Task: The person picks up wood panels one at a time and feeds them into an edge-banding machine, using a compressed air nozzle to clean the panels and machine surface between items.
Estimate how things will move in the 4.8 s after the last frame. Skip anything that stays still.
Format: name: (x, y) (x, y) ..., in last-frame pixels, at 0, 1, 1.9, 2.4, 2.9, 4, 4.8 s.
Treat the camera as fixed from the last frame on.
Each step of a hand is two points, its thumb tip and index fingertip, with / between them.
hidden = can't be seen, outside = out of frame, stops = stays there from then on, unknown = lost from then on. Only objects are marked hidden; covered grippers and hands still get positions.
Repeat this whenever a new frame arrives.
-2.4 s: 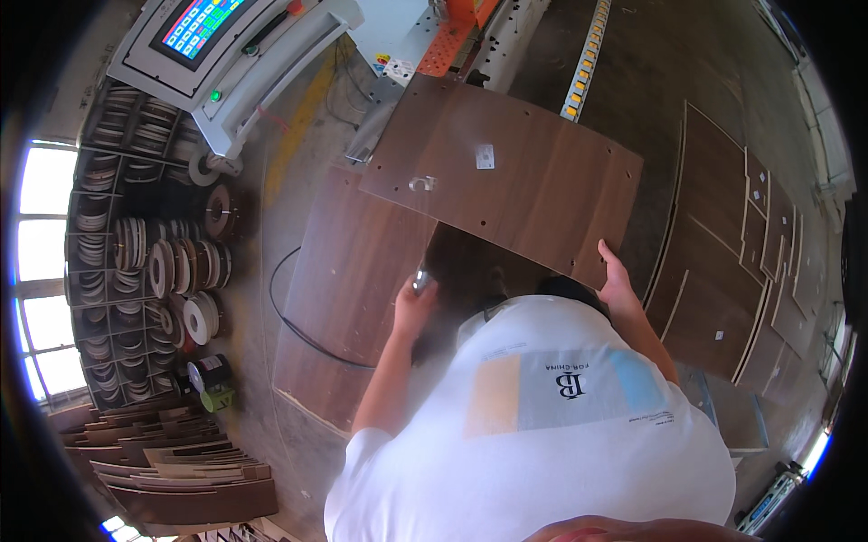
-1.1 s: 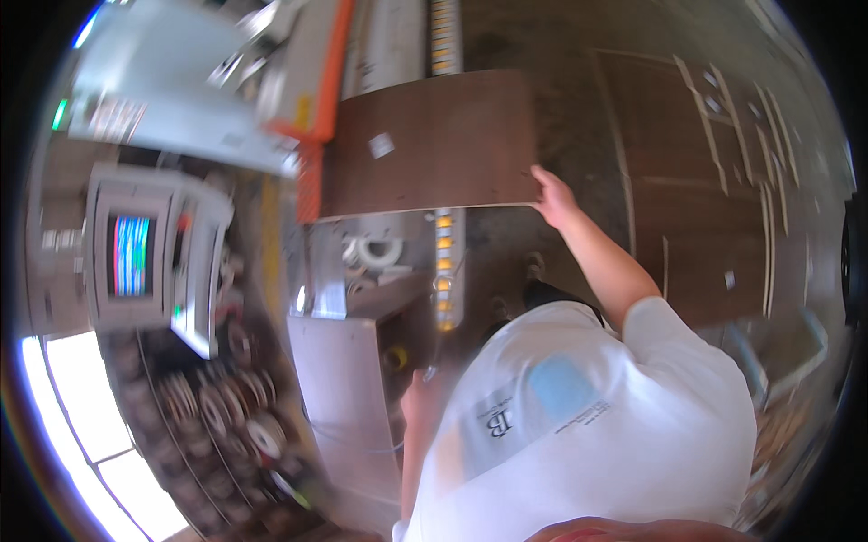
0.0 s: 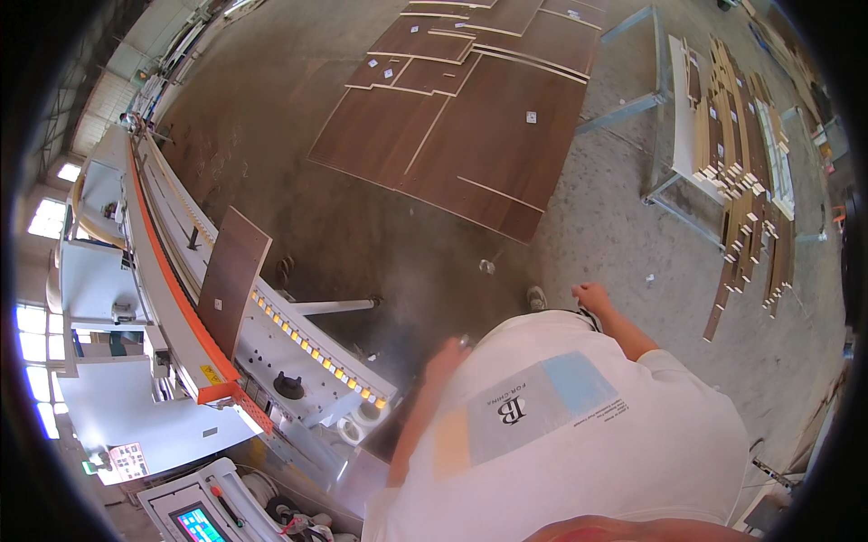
metal air nozzle with hose: (465, 339) (531, 251) (427, 325) (445, 354) (370, 455) (289, 528) hidden
left hand: (467, 347)/(454, 344) (520, 270)/(507, 263) (443, 329)/(431, 331) (462, 355)/(454, 353) (407, 438)/(396, 431) (309, 512)/(310, 513) (486, 319)/(483, 315)
right hand: (573, 290)/(577, 296) (585, 268)/(585, 272) (555, 282)/(554, 286) (550, 259)/(552, 266) (486, 232)/(490, 241) (522, 258)/(530, 262) (549, 241)/(552, 249)

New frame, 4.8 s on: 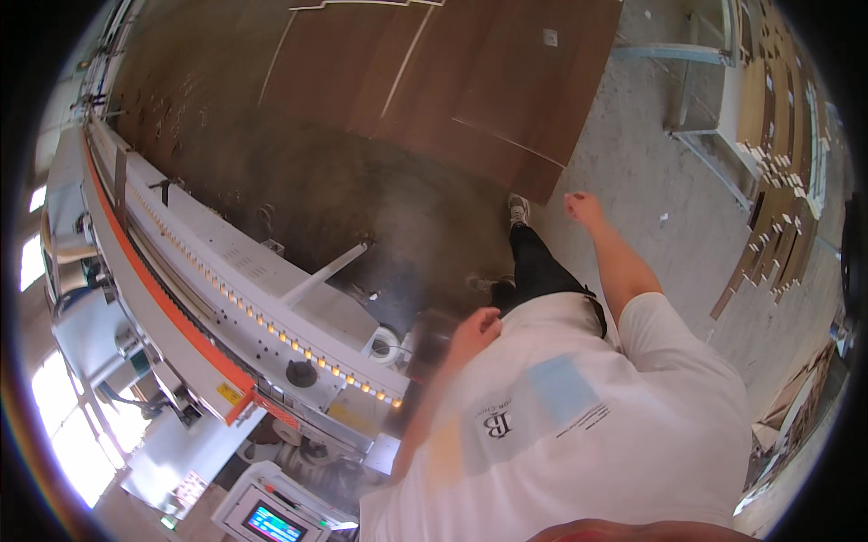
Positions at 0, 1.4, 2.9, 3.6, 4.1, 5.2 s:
long brown wood panel: (522, 68) (583, 115) (341, 299) (313, 397) (290, 385) (200, 317)
left hand: (496, 322)/(492, 311) (489, 288)/(486, 278) (401, 318)/(396, 304) (379, 398)/(373, 397) (351, 391)/(342, 385) (428, 310)/(431, 300)
right hand: (564, 196)/(567, 203) (596, 264)/(610, 262) (455, 148)/(470, 152) (389, 283)/(400, 261) (348, 271)/(357, 253) (569, 259)/(569, 266)

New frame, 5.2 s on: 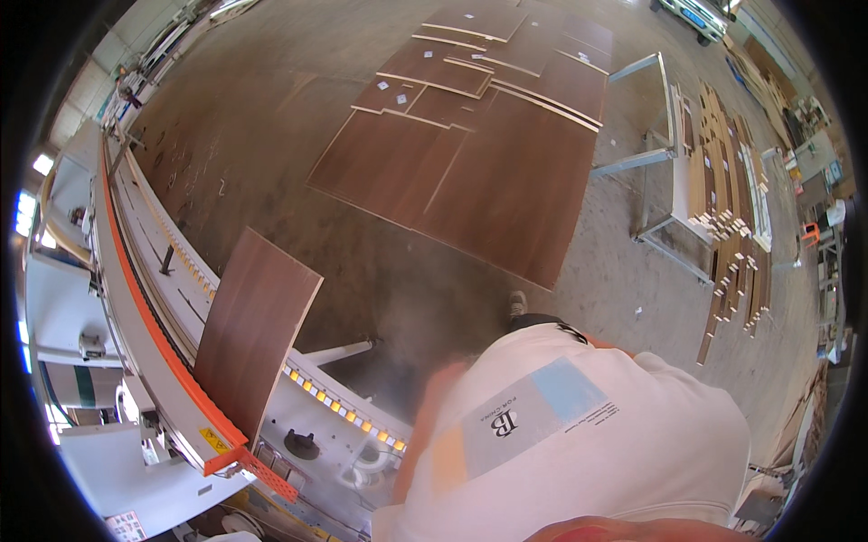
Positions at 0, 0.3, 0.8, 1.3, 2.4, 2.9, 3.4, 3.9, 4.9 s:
square brown grooved panel: (559, 88) (559, 88) (559, 88) (559, 88) (551, 125) (534, 148) (499, 210) (440, 380) (384, 485)
left hand: (465, 371)/(465, 365) (483, 366)/(483, 366) (530, 302)/(526, 304) (552, 145)/(552, 148) (537, 155)/(534, 164) (497, 178)/(500, 191) (463, 281)/(480, 284) (439, 450)/(447, 447) (476, 485)/(479, 479)
right hand: (574, 336)/(572, 345) (578, 312)/(577, 325) (649, 169)/(653, 165) (667, 145)/(684, 146) (666, 144)/(685, 144) (668, 146)/(686, 147) (566, 197)/(566, 204) (496, 272)/(509, 279) (433, 421)/(431, 413)

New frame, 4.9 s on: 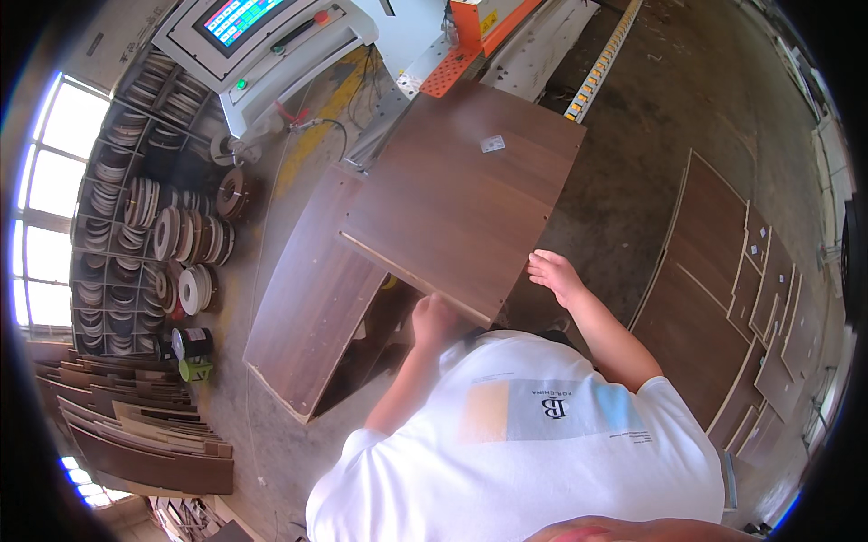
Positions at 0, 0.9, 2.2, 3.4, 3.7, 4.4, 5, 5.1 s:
square brown grooved panel: (468, 196) (488, 147) (655, 7) stops
small brown grooved panel: (763, 308) (763, 308) (763, 308) (763, 308) (763, 308) (749, 300) (695, 312) (692, 312)
square brown grooved panel: (777, 273) (777, 273) (777, 273) (777, 273) (777, 273) (759, 282) (709, 262) (703, 261)
left hand: (440, 297)/(446, 300) (470, 259)/(466, 241) (572, 317)/(568, 316) (707, 286)/(703, 286) (746, 292)/(741, 294) (728, 286)/(722, 284) (659, 253)/(647, 258) (646, 255)/(636, 262)
right hand: (534, 257)/(531, 254) (562, 198)/(553, 195) (549, 405)/(540, 404) (674, 341)/(668, 359) (673, 339)/(667, 359) (671, 340)/(667, 360) (672, 352)/(659, 360) (670, 352)/(655, 354)

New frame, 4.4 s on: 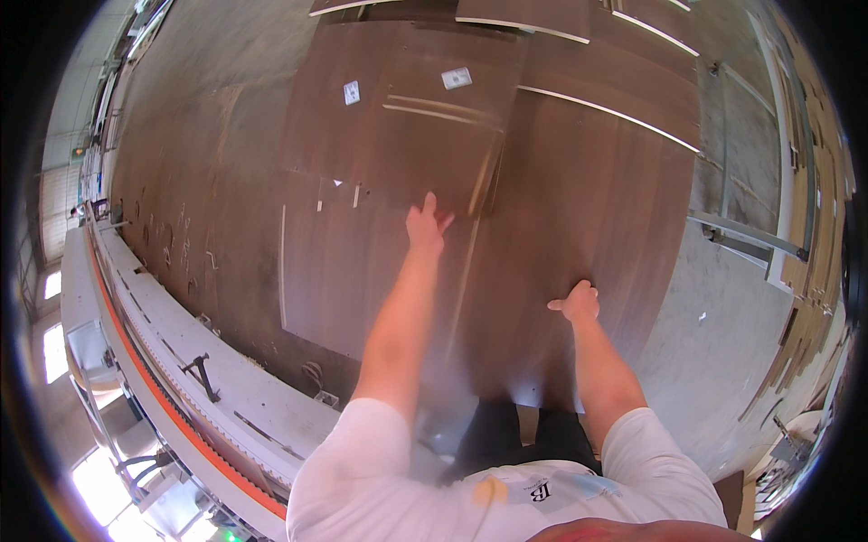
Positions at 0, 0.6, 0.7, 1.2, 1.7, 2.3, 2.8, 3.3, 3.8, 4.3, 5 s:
small brown grooved panel: (434, 152) (497, 292) (498, 295) (535, 348) (518, 470) (436, 534) outside outside outside outside outside
square brown grooved panel: (387, 115) (410, 271) (415, 285) (450, 342) (463, 418) stops
left hand: (431, 195)/(431, 203) (439, 362)/(451, 355) (449, 376)/(461, 368) (502, 403)/(505, 400) (508, 467)/(513, 455) outside/(463, 541) outside outside outside outside outside
right hand: (553, 307)/(582, 291) (570, 287)/(582, 289) (570, 300)/(574, 304) (569, 345)/(580, 339) (562, 422)/(562, 401) (475, 513)/(467, 498) outside/(437, 539) outside outside outside (428, 541)/(427, 532)

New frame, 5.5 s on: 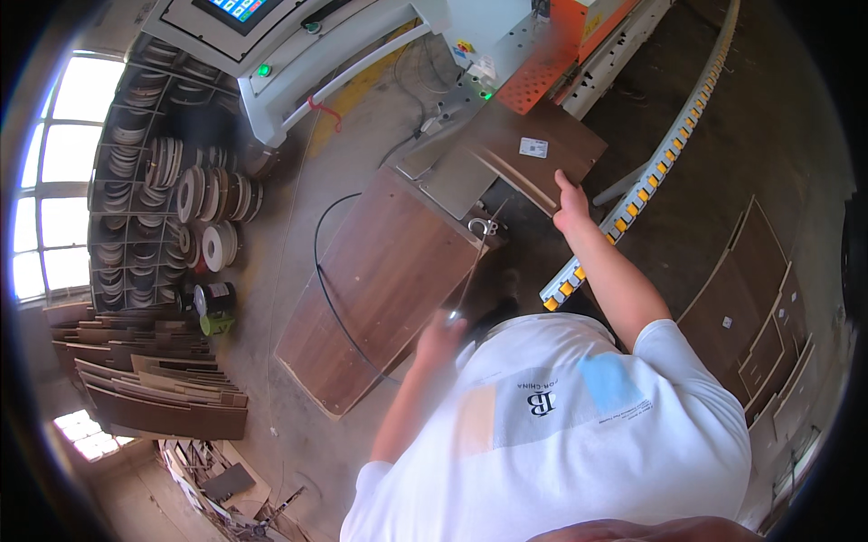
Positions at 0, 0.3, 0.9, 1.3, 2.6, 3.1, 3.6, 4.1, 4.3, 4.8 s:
metal air nozzle with hose: (454, 316) (461, 333) (471, 315) (520, 302) (581, 353) (603, 348) (594, 316) (571, 324) (526, 322) (442, 321)
small brown grooved panel: (534, 148) (563, 116) (771, 118) (771, 118) (771, 118) (771, 118) (771, 118) hidden hidden hidden
square brown grooved panel: (719, 325) (719, 325) (719, 325) (719, 325) (703, 335) (680, 369) (658, 349) (654, 318) (636, 288) (553, 242)
left hand: (462, 324)/(455, 321) (469, 341)/(459, 337) (479, 330)/(467, 315) (517, 316)/(516, 297) (583, 367)/(571, 365) (615, 347)/(609, 354) (597, 327)/(589, 331) (580, 338)/(571, 339) (537, 335)/(533, 336) (457, 326)/(454, 319)
right hand: (560, 168)/(563, 168) (586, 136)/(587, 138) (628, 177)/(618, 175) (635, 378)/(629, 373) (645, 366)/(631, 362) (611, 385)/(598, 380) (655, 406)/(644, 414) (649, 397)/(637, 393) (656, 377)/(645, 375) (612, 325)/(604, 322)

